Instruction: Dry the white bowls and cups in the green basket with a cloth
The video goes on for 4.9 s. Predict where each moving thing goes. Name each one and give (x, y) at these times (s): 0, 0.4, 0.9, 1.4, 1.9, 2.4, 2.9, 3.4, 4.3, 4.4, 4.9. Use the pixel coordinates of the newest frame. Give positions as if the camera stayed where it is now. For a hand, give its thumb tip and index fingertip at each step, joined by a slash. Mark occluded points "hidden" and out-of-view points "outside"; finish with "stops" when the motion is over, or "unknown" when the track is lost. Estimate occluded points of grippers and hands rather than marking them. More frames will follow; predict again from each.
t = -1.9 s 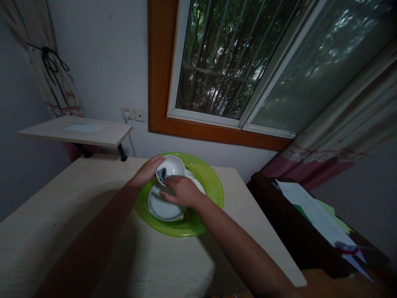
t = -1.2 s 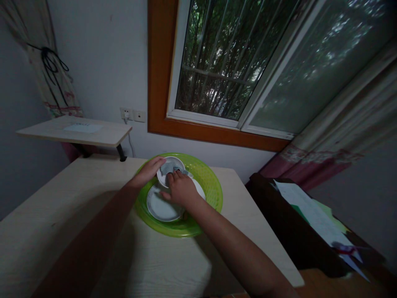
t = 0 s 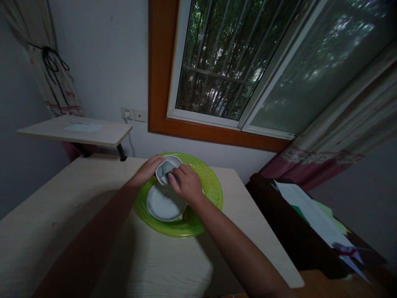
grey-blue cloth: (167, 171) (168, 171) (165, 180) (167, 182) (171, 181) (167, 183) (159, 186) (161, 183) (170, 173) (170, 173) (167, 181)
right hand: (168, 176)/(170, 174) (160, 192)/(163, 174) (163, 191)/(165, 181) (169, 184)/(161, 177) (169, 183)/(170, 182) (169, 183)/(169, 183) (163, 195)/(154, 177) (164, 193)/(158, 174) (166, 193)/(167, 176) (169, 190)/(168, 173) (170, 188)/(168, 180)

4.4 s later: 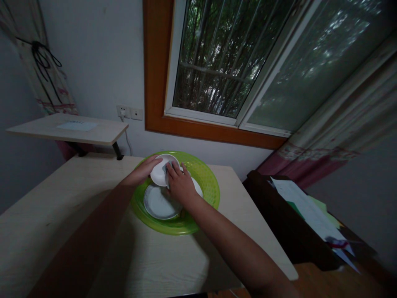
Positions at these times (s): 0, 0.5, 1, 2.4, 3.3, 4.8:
grey-blue cloth: (167, 171) (164, 179) (159, 186) (161, 183) (156, 184) (160, 180)
left hand: (164, 160)/(166, 158) (162, 157)/(164, 158) (160, 155)/(162, 157) (163, 160)/(163, 155) (160, 157)/(159, 151) (158, 154)/(158, 152)
right hand: (166, 188)/(165, 171) (167, 186)/(165, 179) (162, 194)/(152, 176) (165, 184)/(160, 180) (163, 193)/(153, 180) (165, 188)/(158, 175)

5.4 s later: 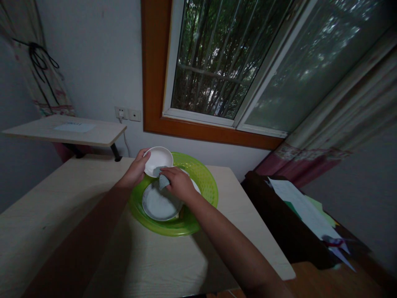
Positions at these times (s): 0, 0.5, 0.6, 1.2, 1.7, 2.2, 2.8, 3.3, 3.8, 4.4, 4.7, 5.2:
small white bowl: (158, 161) (158, 161) (160, 164) (166, 169) (168, 166) (169, 164) (169, 163) (171, 164) (169, 164) (171, 165) (168, 163) (167, 161)
grey-blue cloth: (161, 177) (185, 160) (183, 162) (183, 160) (183, 158) (182, 160) (183, 159) (186, 158) (180, 158) (185, 158) (174, 157) (176, 155)
left hand: (152, 152)/(152, 151) (151, 151)/(151, 150) (154, 153)/(154, 151) (161, 161)/(163, 154) (162, 169)/(164, 159) (158, 170)/(166, 158) (161, 169)/(166, 160) (162, 168)/(166, 161) (159, 170)/(165, 159) (162, 167)/(164, 160) (157, 169)/(165, 161) (154, 168)/(163, 156)
right hand: (168, 184)/(158, 174) (188, 164)/(185, 160) (184, 164)/(182, 161) (175, 169)/(173, 167) (179, 168)/(176, 165) (182, 170)/(178, 163) (181, 169)/(177, 164) (183, 167)/(178, 163) (181, 169)/(177, 160) (182, 164)/(178, 163) (181, 168)/(174, 157) (180, 166)/(175, 156)

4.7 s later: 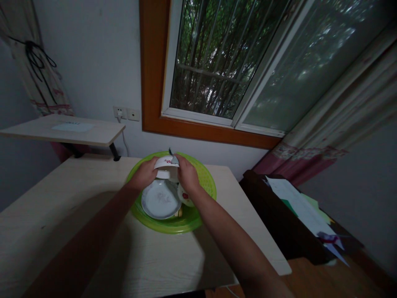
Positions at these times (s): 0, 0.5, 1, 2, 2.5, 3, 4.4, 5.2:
grey-blue cloth: (173, 156) (175, 154) (177, 156) (180, 159) (175, 160) (170, 161) (184, 157) (181, 159)
left hand: (156, 168)/(163, 161) (153, 167)/(161, 155) (159, 163)/(161, 156) (154, 164)/(161, 155) (158, 164)/(161, 157) (156, 168)/(163, 161) (161, 161)/(160, 157) (158, 164)/(160, 157)

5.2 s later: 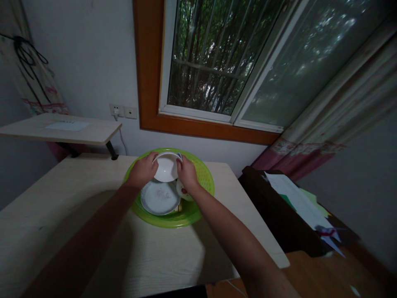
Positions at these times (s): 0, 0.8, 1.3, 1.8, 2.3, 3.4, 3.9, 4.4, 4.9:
small white bowl: (166, 166) (166, 170) (168, 167) (167, 173) (171, 165) (167, 175) (168, 165) (168, 163) (168, 162)
left hand: (156, 162)/(158, 155) (157, 165)/(162, 158) (157, 165)/(160, 158) (157, 168)/(163, 164) (162, 168)/(164, 158) (158, 169)/(164, 165) (158, 167)/(162, 158) (154, 164)/(161, 154) (157, 162)/(161, 153)

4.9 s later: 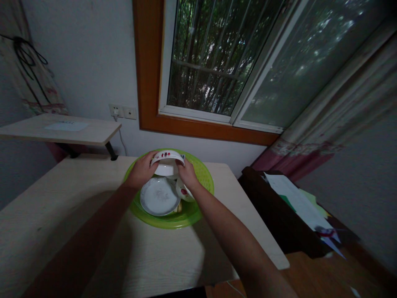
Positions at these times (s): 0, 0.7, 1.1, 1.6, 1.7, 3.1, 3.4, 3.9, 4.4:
small white bowl: (167, 162) (165, 162) (168, 166) (166, 170) (166, 172) (166, 172) (170, 167) (167, 176) (171, 167)
grey-blue cloth: (183, 157) (172, 154) (184, 157) (176, 158) (176, 158) (178, 159) (186, 158) (176, 162) (185, 159)
left hand: (157, 162)/(160, 153) (153, 167)/(160, 155) (159, 164)/(161, 155) (156, 167)/(162, 159) (156, 168)/(163, 160) (160, 165)/(166, 160) (162, 169)/(165, 154) (157, 172)/(165, 165) (163, 164)/(165, 158)

